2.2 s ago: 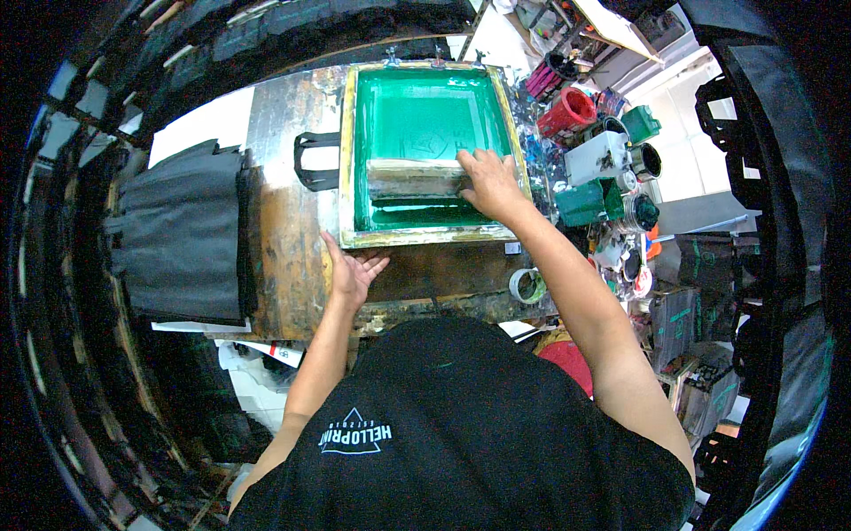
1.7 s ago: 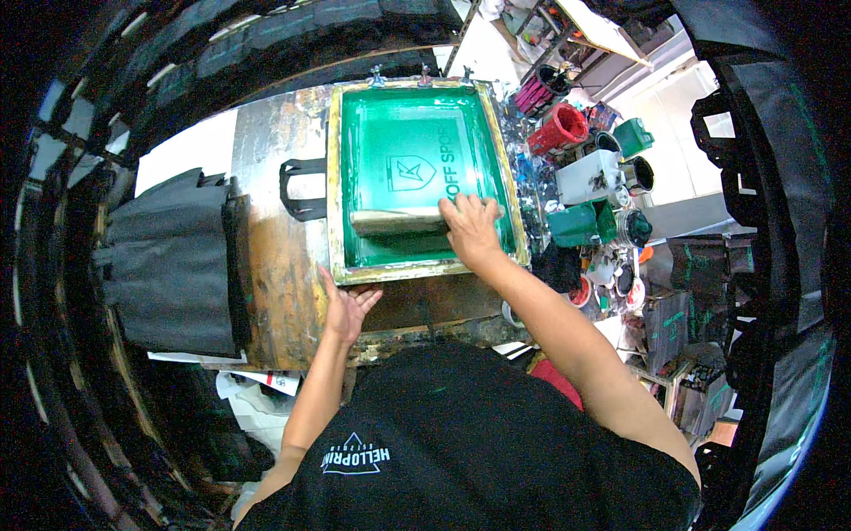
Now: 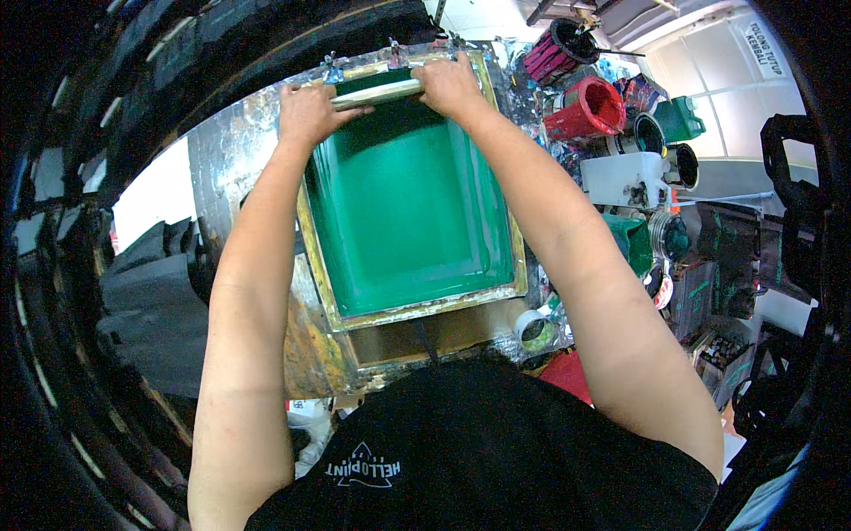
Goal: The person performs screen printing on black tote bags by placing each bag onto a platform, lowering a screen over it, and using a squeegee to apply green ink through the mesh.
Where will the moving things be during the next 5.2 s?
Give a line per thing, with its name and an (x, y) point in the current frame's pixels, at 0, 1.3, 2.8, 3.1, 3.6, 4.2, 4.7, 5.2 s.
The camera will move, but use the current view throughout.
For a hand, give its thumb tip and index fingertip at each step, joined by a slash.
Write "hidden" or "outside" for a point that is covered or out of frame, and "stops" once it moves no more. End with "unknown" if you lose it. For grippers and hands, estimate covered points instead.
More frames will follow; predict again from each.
wooden squeegee: (380, 93) (412, 262) (329, 159) (310, 135) (306, 133) (317, 112) (336, 101) (321, 80)
screen printing frame with green mesh: (406, 199) (406, 199) (406, 139) (389, 125) (389, 122) (404, 107) (414, 103) (401, 85)
black tote bag: (269, 226) (269, 226) (269, 226) (404, 194) (405, 212) (258, 317) (190, 436) hidden
left hand: (368, 114)/(326, 106) (402, 287)/(364, 261) (289, 257)/(236, 225) (345, 277)/(305, 267) (333, 265)/(309, 258) (154, 318)/(129, 300) (163, 371)/(159, 368) (381, 351)/(367, 336)
right hand: (422, 99)/(420, 83) (456, 264)/(453, 242) (355, 169)/(442, 93) (286, 115)/(442, 69) (293, 112)/(438, 51) (369, 108)/(451, 47) (386, 102)/(466, 58) (369, 84)/(452, 49)

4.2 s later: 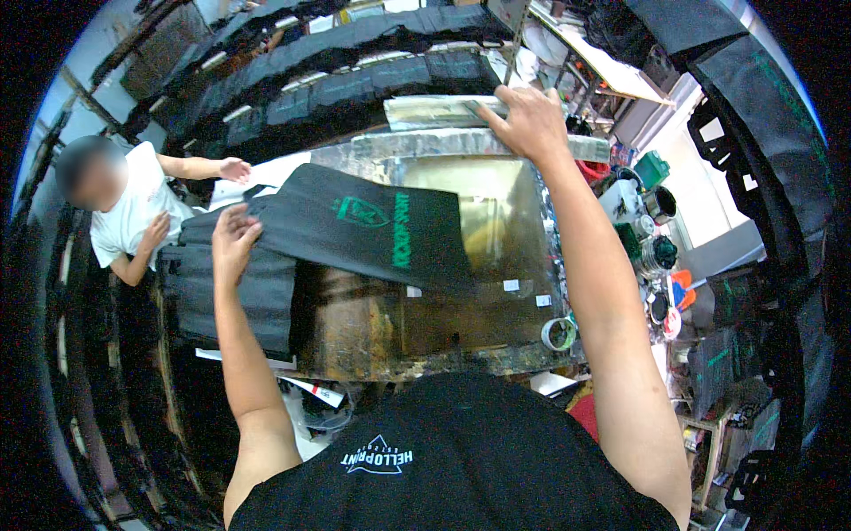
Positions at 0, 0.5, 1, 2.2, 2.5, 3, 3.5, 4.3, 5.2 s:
wooden squeegee: (452, 113) (460, 111) (455, 103) (446, 97) (452, 103) (446, 103) (450, 105) (453, 106) (421, 98)
screen printing frame with green mesh: (476, 143) (480, 142) (475, 132) (465, 127) (470, 134) (462, 134) (466, 137) (466, 138) (443, 134)
black tote bag: (366, 228) (283, 251) hidden hidden hidden hidden hidden hidden hidden
black tote bag: (255, 299) (255, 299) (255, 299) (231, 280) (239, 274) (225, 269) (228, 270) (229, 251) (427, 215)
left hand: (259, 225)/(246, 205) (237, 271)/(232, 270) (420, 355)/(407, 350) (292, 291)/(268, 288) (295, 290)/(269, 288) (247, 279)/(249, 282) (284, 281)/(267, 284) (275, 229)/(267, 230) (511, 230)/(497, 219)
right hand: (475, 108)/(501, 101) (480, 110)/(506, 104) (475, 104)/(502, 102) (469, 97)/(498, 94) (471, 102)/(499, 99) (464, 98)/(490, 97) (462, 100)/(489, 101) (465, 101)/(492, 102) (433, 95)/(462, 86)

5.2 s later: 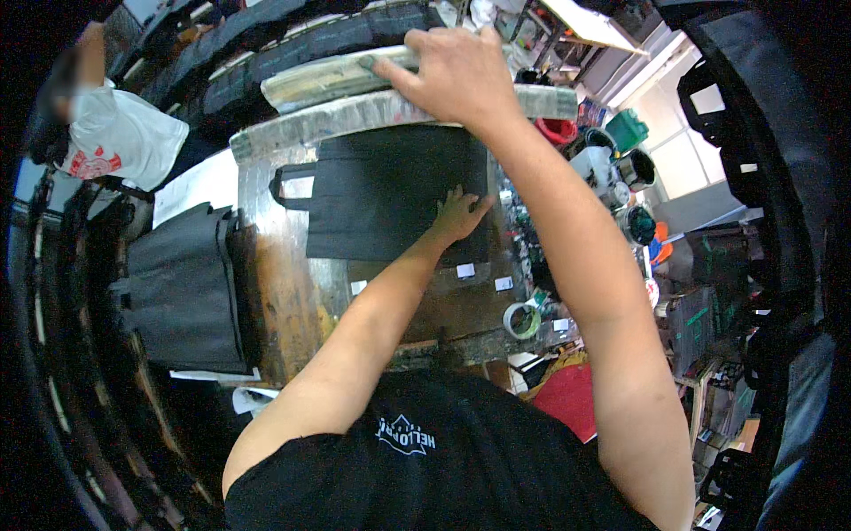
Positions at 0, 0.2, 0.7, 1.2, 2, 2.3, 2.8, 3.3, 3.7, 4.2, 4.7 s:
wooden squeegee: (366, 74) (409, 66) (406, 69) (405, 70) (403, 84) (405, 83) (407, 96) (431, 214) (434, 228) (428, 244) (422, 190)
screen printing frame with green mesh: (402, 112) (436, 102) (437, 97) (436, 97) (430, 114) (431, 112) (433, 124) (435, 178) (436, 193) stops
black tote bag: (396, 194) (427, 193) (433, 203) (435, 198) (431, 197) (431, 194) (325, 203) stops
left hand: (489, 211)/(474, 196) (459, 287)/(454, 244) (481, 310)/(472, 257) (476, 307)/(472, 261) (455, 320)/(451, 264) (460, 318)/(454, 264) (397, 222)/(388, 194) (314, 264)/(346, 262) (332, 277)/(360, 275) (328, 272)/(359, 271) (324, 277)/(355, 276)
right hand: (378, 71)/(420, 56) (423, 54)/(472, 59) (418, 52)/(470, 56) (422, 66)/(463, 57) (419, 80)/(456, 75) (422, 77)/(460, 73) (425, 96)/(462, 88) (466, 229)/(463, 202) (469, 241)/(464, 210) (462, 257)/(458, 227) (454, 202)/(449, 174)

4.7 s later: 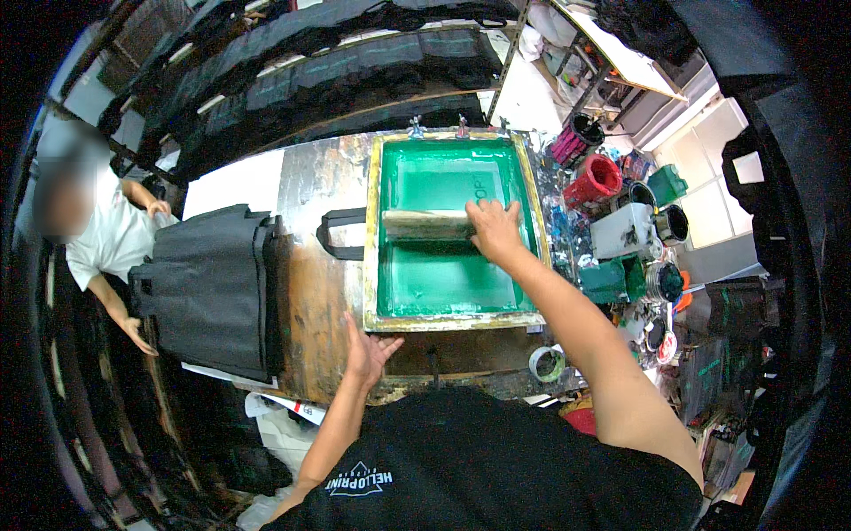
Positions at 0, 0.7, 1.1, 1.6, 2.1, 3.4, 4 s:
wooden squeegee: (443, 224) (444, 146) (444, 146) (440, 148) (441, 182) (444, 302) (445, 311)
left hand: (342, 313)/(372, 309) (349, 313)/(385, 331) (399, 287)/(384, 290) (436, 152)/(412, 142) (434, 191)/(409, 179) (415, 336)/(382, 290) (401, 337)/(378, 313)
right hand: (475, 238)/(471, 209) (471, 154)/(464, 129) (473, 158)/(467, 135) (471, 155)/(461, 135) (471, 183)/(466, 174) (472, 313)/(469, 292) (475, 325)/(465, 309)

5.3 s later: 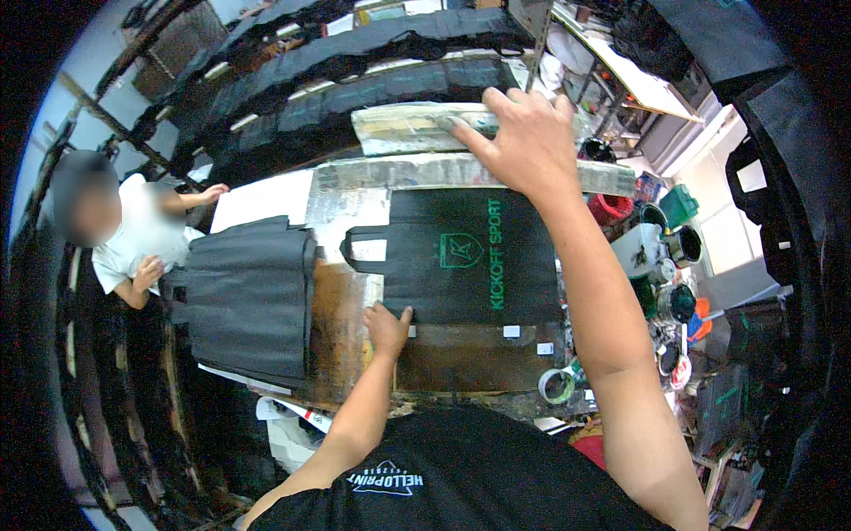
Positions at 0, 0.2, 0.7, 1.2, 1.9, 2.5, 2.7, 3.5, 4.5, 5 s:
wooden squeegee: (445, 129) (455, 128) (455, 139) (427, 129) (447, 131) (445, 126) (441, 119) (445, 129) stops
screen printing frame with green mesh: (468, 173) (476, 172) (472, 172) (450, 170) (475, 168) (472, 161) (464, 153) (472, 164) stops
black tote bag: (468, 258) (474, 255) (415, 270) (258, 284) (102, 182) (102, 182) (102, 182) (102, 182) hidden hidden
black tote bag: (247, 303) (247, 303) (247, 303) (247, 303) (242, 303) (241, 300) (232, 295) (430, 257) (472, 258) (472, 254)
left hand: (411, 310)/(376, 306) (415, 302)/(388, 296) (323, 232)/(313, 211) (188, 308)/(175, 315) (286, 355)/(256, 335) (274, 353)/(260, 337) (244, 330)/(241, 316) (475, 339)/(464, 295) (496, 368)/(489, 316) (495, 370)/(488, 320)

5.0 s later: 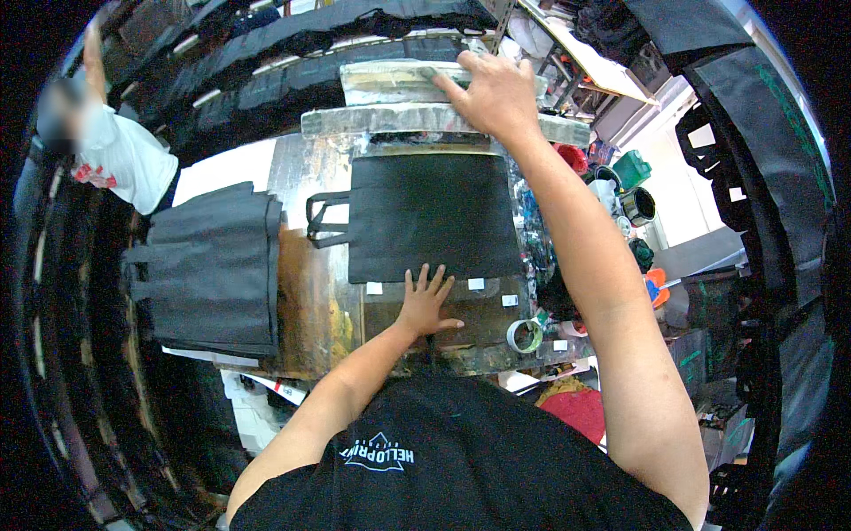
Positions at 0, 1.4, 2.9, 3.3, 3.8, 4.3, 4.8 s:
wooden squeegee: (419, 82) (426, 169) (437, 209) (431, 259) (426, 188) (423, 143) (418, 144)
screen printing frame with green mesh: (441, 122) (443, 171) (434, 206) (435, 207) (431, 206) (432, 218) (427, 200)
black tote bag: (432, 218) (325, 216) stops
left hand: (462, 326)/(452, 277) (276, 226)/(346, 208) (328, 277)/(362, 275) (329, 276)/(361, 277) (330, 279)/(363, 281) (340, 288)/(374, 306) (400, 170)/(384, 153)
right hand: (434, 81)/(466, 70) (436, 175)/(463, 156) (474, 221)/(466, 190) (469, 264)/(459, 242) (459, 187)/(445, 172) (449, 147)/(437, 123) (448, 146)/(437, 133)

